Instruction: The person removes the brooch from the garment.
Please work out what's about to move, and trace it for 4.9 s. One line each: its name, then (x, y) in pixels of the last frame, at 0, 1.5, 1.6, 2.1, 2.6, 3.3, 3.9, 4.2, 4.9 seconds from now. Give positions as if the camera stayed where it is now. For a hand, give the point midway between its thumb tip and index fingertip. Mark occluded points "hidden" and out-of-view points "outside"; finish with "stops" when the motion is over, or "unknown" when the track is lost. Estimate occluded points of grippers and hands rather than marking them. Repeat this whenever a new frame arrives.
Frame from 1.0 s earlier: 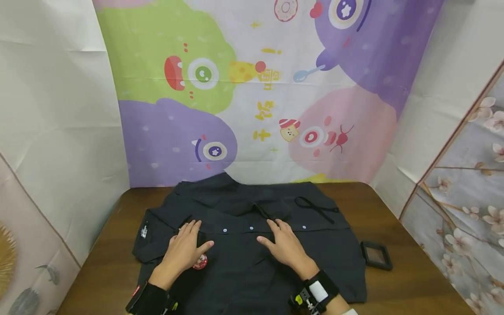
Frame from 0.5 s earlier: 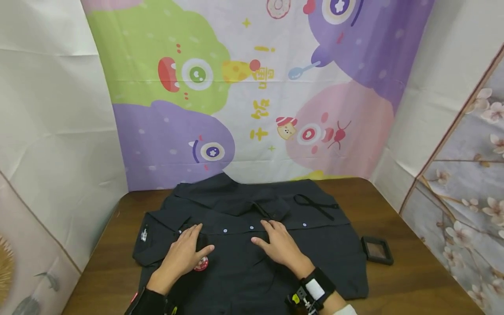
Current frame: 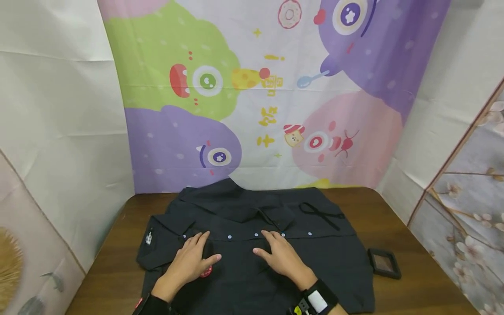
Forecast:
left hand: (215, 239) (214, 245) (214, 246) (215, 248) (214, 250) (212, 251) (214, 254) (214, 256) (212, 263)
right hand: (255, 235) (245, 239) (245, 240) (243, 242) (239, 244) (234, 248) (232, 251) (231, 252) (225, 258)

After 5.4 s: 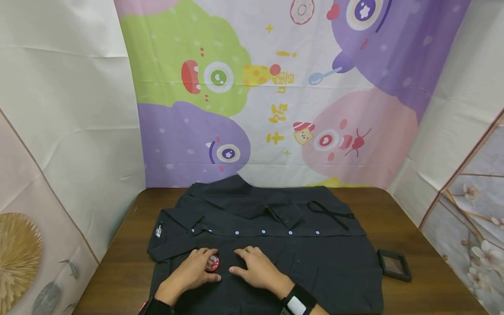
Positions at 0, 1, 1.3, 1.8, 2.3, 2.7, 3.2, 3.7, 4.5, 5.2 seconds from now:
left hand: (219, 259) (212, 259) (212, 259) (211, 258) (209, 257) (208, 259) (205, 259) stops
right hand: (231, 255) (220, 257) (217, 258) (213, 259) (210, 260) stops

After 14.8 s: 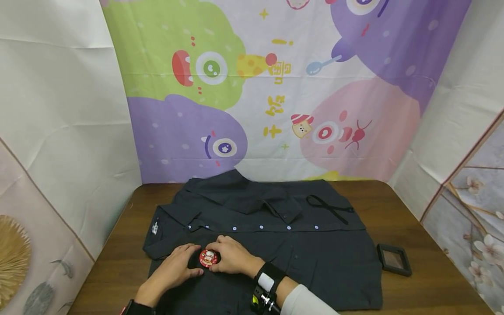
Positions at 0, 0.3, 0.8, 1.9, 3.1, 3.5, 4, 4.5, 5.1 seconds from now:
round red brooch: (208, 257) (209, 257) (209, 258) (210, 258) (213, 255) (214, 254) (216, 251) (218, 250) (221, 247)
right hand: (208, 254) (209, 255) (209, 256) (210, 256) (213, 253) (214, 252) (215, 250) (217, 247) (220, 245)

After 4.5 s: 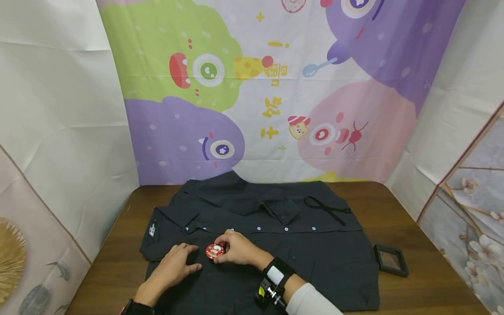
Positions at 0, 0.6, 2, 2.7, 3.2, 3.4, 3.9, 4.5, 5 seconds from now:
left hand: (200, 253) (207, 249) (213, 241) (215, 244) (216, 245) (216, 245) (216, 242) (215, 240) (213, 238)
right hand: (214, 249) (218, 246) (218, 243) (217, 245) (218, 245) (218, 244) (219, 243) (221, 239) (220, 238)

